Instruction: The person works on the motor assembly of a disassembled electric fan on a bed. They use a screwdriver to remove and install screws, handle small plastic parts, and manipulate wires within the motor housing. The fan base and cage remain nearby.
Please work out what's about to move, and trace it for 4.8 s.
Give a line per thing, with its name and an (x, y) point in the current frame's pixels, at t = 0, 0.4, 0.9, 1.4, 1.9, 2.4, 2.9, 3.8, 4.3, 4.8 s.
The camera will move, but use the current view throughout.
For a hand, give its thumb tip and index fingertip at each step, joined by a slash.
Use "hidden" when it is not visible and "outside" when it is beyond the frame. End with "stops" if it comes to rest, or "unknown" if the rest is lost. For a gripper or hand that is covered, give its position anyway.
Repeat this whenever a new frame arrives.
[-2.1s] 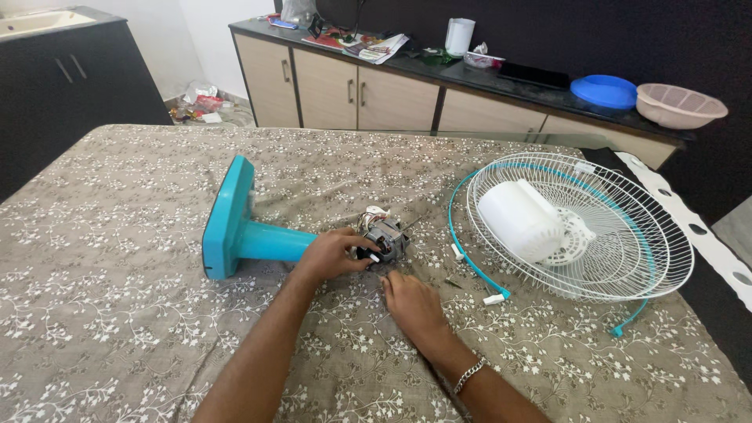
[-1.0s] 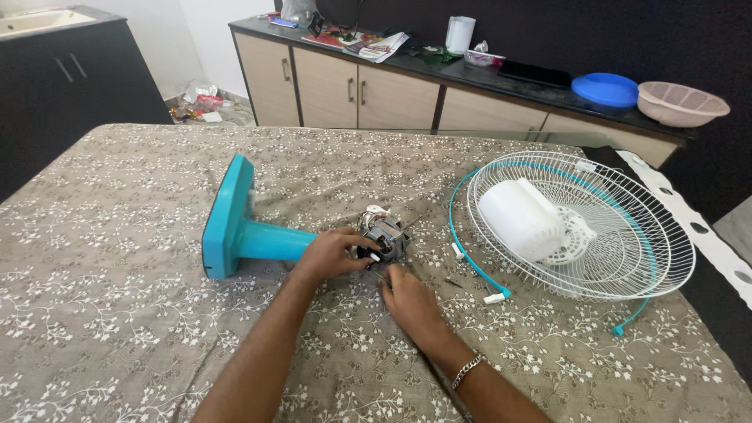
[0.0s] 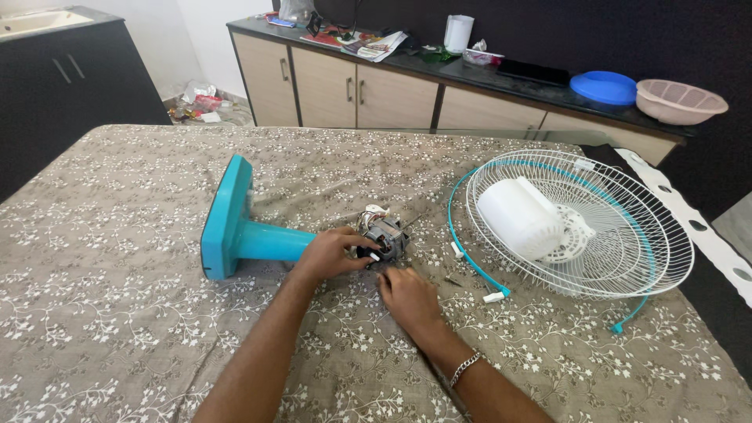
green-handled screwdriver: hidden (387, 280) (387, 279) (389, 280) (409, 264) (412, 263) (414, 273) (419, 293) stops
left hand: (369, 264)/(377, 247) (368, 263)/(376, 247) (369, 264)/(376, 246) (369, 264)/(377, 243) (373, 266)/(367, 239) (377, 271)/(375, 243) (371, 261)/(369, 240) (350, 258)/(352, 231) (349, 264)/(357, 240) (351, 264)/(360, 250)
right hand: (379, 277)/(389, 278) (381, 280)/(388, 276) (381, 278)/(388, 275) (382, 278)/(392, 279) (402, 264)/(411, 259) (405, 264)/(415, 260) (418, 269)/(424, 262) (425, 253)/(432, 252) (405, 260)/(415, 259) (402, 262)/(406, 257)

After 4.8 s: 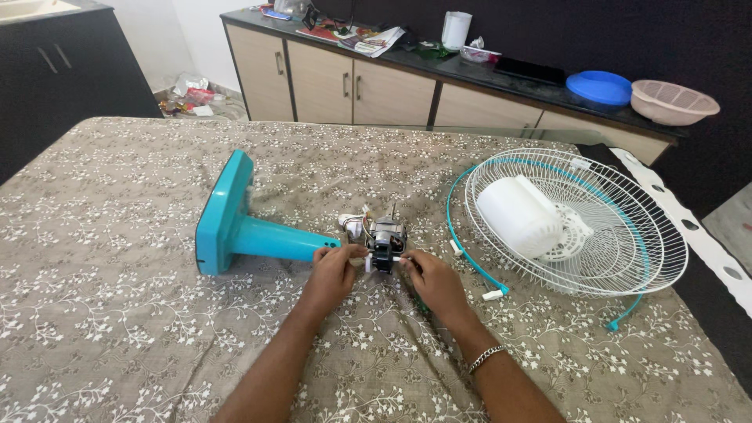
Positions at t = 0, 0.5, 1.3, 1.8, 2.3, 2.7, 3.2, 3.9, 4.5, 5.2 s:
small white plastic knob: (455, 247) (455, 247) (455, 247) (455, 247) (455, 247) (455, 247) (455, 247) (454, 245) (420, 247) (408, 257)
left hand: (350, 264)/(360, 249) (342, 269)/(335, 238) (363, 271)/(364, 257) (360, 278)/(362, 255) (289, 242)/(258, 250) (290, 238)/(251, 251) (366, 261)/(358, 247) (395, 266)/(390, 254) stops
right hand: (402, 262)/(406, 257) (402, 264)/(405, 263) (404, 266)/(406, 267) (404, 264)/(407, 261) (404, 265)/(405, 265) (404, 264)/(405, 262) (424, 250)/(427, 247) (447, 251)/(457, 243) (426, 244)/(420, 251) (415, 259)/(413, 259)

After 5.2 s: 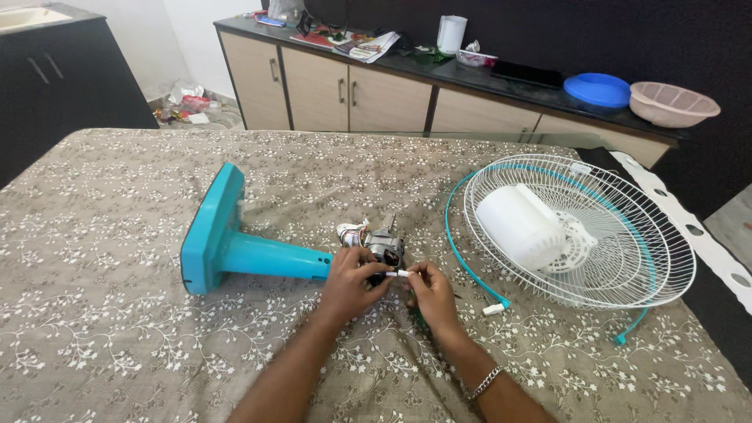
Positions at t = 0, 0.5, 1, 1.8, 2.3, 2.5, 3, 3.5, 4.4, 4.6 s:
left hand: (386, 284)/(385, 268) (390, 284)/(390, 270) (389, 285)/(391, 270) (386, 283)/(385, 263) (364, 277)/(371, 258) (370, 289)/(377, 264) stops
right hand: (412, 274)/(410, 273) (400, 281)/(403, 276) (411, 278)/(411, 281) (408, 287)/(410, 276) (409, 279)/(407, 275) (411, 288)/(410, 272) (408, 291)/(407, 265) (407, 281)/(406, 272) (407, 291)/(406, 269) (407, 284)/(404, 272)

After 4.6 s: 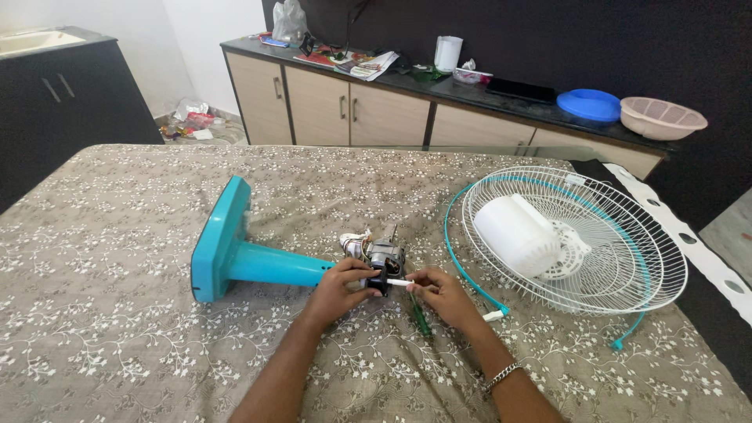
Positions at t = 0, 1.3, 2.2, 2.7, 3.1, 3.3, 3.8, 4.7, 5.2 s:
left hand: (378, 296)/(379, 270) (362, 282)/(368, 273) (362, 281)/(368, 274) (362, 280)/(369, 274) (362, 280)/(369, 273) (363, 279)/(368, 274) (367, 281)/(371, 275) (387, 290)/(387, 277) (387, 289)/(387, 279)

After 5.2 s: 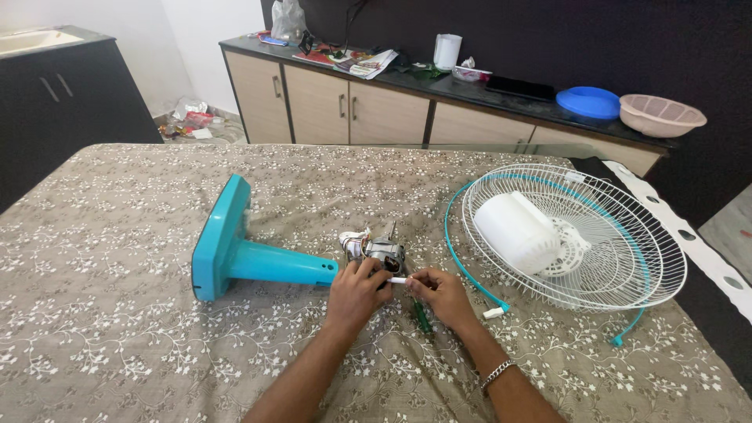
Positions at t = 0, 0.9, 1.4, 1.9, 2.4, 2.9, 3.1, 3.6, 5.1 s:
left hand: (387, 286)/(386, 276) (386, 286)/(385, 275) (384, 294)/(382, 273) (309, 259)/(310, 248) (339, 275)/(332, 261) (337, 275)/(336, 261) (346, 275)/(343, 262) (361, 284)/(356, 262) (381, 290)/(385, 281)
right hand: (410, 284)/(410, 282) (409, 287)/(408, 281) (420, 271)/(426, 268) (407, 281)/(409, 278) (410, 299)/(406, 289) (450, 272)/(445, 266) (457, 265)/(450, 259) (445, 271)/(442, 267) (395, 296)/(395, 285)

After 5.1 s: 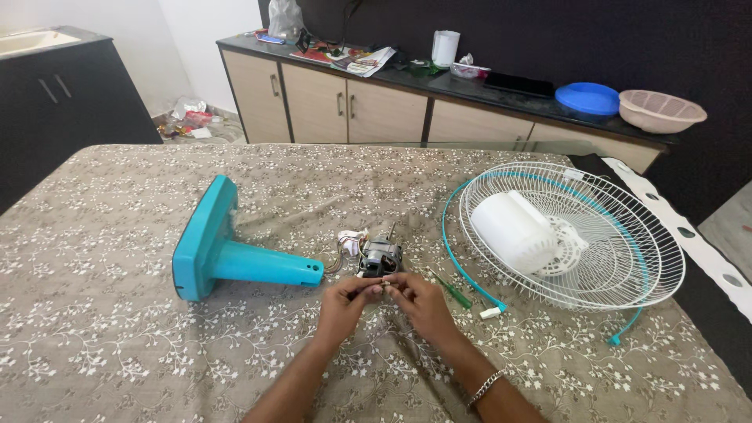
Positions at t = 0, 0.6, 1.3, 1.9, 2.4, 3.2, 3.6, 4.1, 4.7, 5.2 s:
right hand: (392, 295)/(391, 284) (392, 296)/(390, 280) (388, 301)/(388, 291) (405, 281)/(393, 299) (409, 284)/(388, 289) (400, 287)/(388, 278) (409, 282)/(387, 293) (388, 291)/(383, 292) stops

